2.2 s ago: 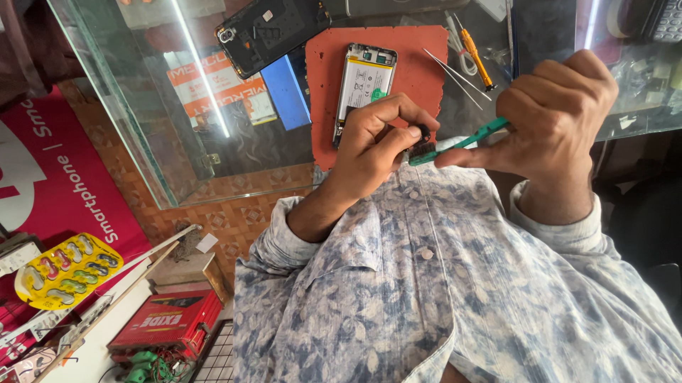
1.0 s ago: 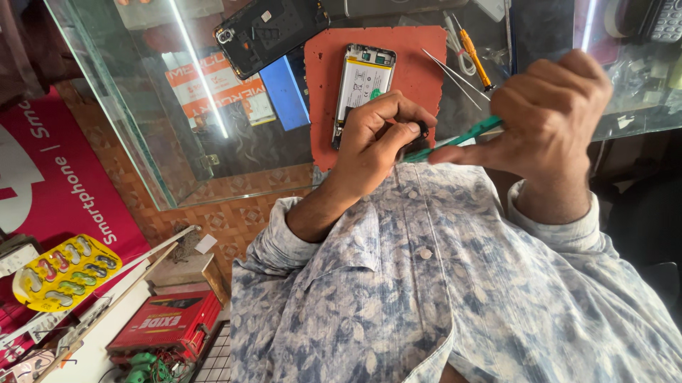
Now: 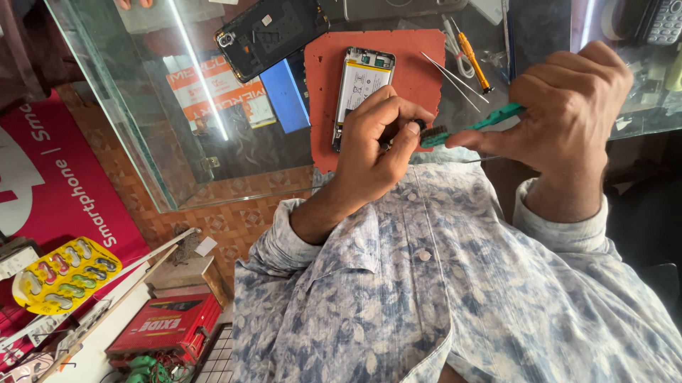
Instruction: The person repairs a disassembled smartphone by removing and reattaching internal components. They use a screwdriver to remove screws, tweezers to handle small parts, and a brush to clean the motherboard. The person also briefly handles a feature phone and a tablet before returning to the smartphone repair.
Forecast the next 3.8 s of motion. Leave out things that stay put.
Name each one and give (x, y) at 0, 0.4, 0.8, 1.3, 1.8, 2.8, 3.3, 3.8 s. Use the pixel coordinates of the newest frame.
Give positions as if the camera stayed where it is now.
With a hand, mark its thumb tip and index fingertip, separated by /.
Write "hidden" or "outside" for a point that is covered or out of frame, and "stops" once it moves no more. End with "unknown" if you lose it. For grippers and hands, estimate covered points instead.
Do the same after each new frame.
green toothbrush: (480, 124) (467, 130) (487, 112) (516, 59) (451, 70) (452, 70) (445, 119) (447, 118)
opened smartphone with exposed battery: (363, 94) (363, 94) (363, 94) (363, 94) (363, 94) (364, 100) (356, 81) (341, 71)
small black phone speaker module: (407, 130) (413, 129) (411, 127) (357, 91) (329, 73) (334, 66) hidden hidden
metal tweezers: (453, 79) (453, 79) (453, 79) (453, 79) (444, 48) (481, 61) stops
left hand: (415, 123)/(426, 120) (415, 122)/(426, 119) (409, 123)/(422, 123) (357, 90)/(369, 81) (332, 73)/(327, 56) (391, 105)/(341, 71) (370, 89)/(340, 57) (369, 90)/(316, 51)
right hand: (450, 154)/(530, 121) (438, 160)/(509, 125) (451, 141)/(531, 113) (512, 75)/(542, 81) (470, 70)/(479, 61) (455, 73)/(464, 80) (450, 120)/(454, 116) (455, 122)/(463, 116)

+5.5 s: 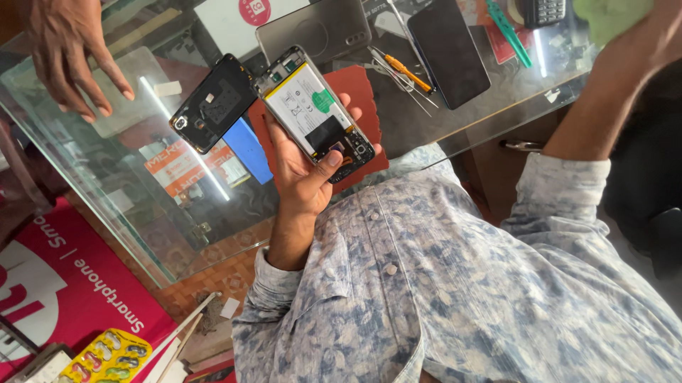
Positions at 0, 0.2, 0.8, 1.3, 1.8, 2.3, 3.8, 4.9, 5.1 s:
opened smartphone with exposed battery: (314, 114) (308, 115) (284, 132) (287, 132) (286, 130) (292, 128) (295, 118) (276, 131) (277, 130)
light green cloth: (613, 16) (546, 60) (374, 142) (374, 142) (376, 138) (379, 144) (367, 151) stops
left hand: (340, 152)/(278, 87) (349, 156)/(263, 91) (341, 158)/(250, 136) (343, 158)/(256, 137) (343, 158)/(252, 136) (347, 161)/(259, 130) (326, 136)/(281, 102) (275, 157)/(254, 110) (279, 159)/(257, 111)
right hand: outside (555, 39)/(552, 34) (371, 150)/(361, 144) (375, 147)/(365, 144) (383, 142)/(378, 138) (378, 152)/(372, 145) (364, 155)/(344, 153) (353, 148)/(343, 146) (353, 147)/(342, 145)

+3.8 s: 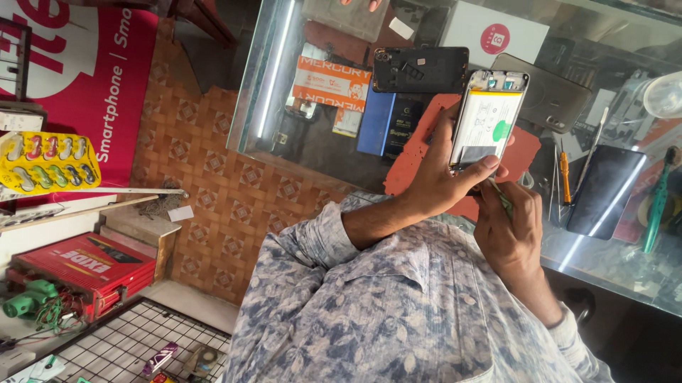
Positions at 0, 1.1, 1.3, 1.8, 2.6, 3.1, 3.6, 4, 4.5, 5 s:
opened smartphone with exposed battery: (486, 126) (477, 122) (481, 122) (482, 124) (473, 122) (467, 120) (468, 123) (476, 123) stops
light green cloth: (499, 196) (499, 192) (501, 192) (497, 189) (496, 186) (504, 201) (494, 199) (488, 194) (487, 189) (485, 188)
left hand: (495, 159)/(480, 106) (463, 137)/(465, 93) (468, 142)/(468, 96) (458, 148)/(468, 101) (440, 130)/(462, 97) (431, 127)/(461, 105) (433, 133)/(458, 101) (444, 140)/(461, 102) stops
right hand: (486, 196)/(485, 182) (489, 184)/(492, 176) (488, 184)/(493, 175) (490, 190)/(492, 178) (490, 184)/(492, 180) (502, 188)/(507, 191) (494, 193)/(499, 184) (487, 193)/(491, 179) stops

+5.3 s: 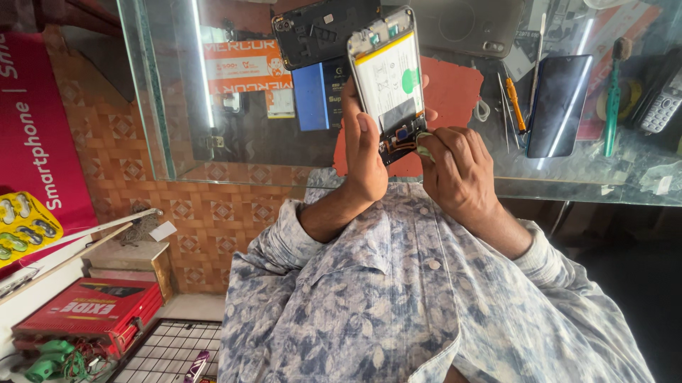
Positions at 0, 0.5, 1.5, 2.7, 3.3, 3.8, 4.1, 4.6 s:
opened smartphone with exposed battery: (388, 86) (390, 86) (389, 87) (391, 86) (310, 80) (408, 140) (411, 144) (420, 134)
light green cloth: (424, 147) (426, 148) (424, 150) (423, 150) (666, 113) (649, 126) stops
left hand: (360, 119)/(372, 62) (357, 116)/(373, 67) (355, 117)/(374, 63) (357, 114)/(378, 65) (286, 94)/(301, 59) (402, 116)/(402, 135) (403, 104)/(381, 139) (376, 98)/(368, 81)
right hand: (425, 152)/(424, 136) (428, 153)/(425, 138) (426, 153)/(426, 139) (426, 154)/(424, 140) (647, 116)/(667, 107) (427, 156)/(435, 94) (421, 166)/(412, 109) (431, 162)/(426, 103)

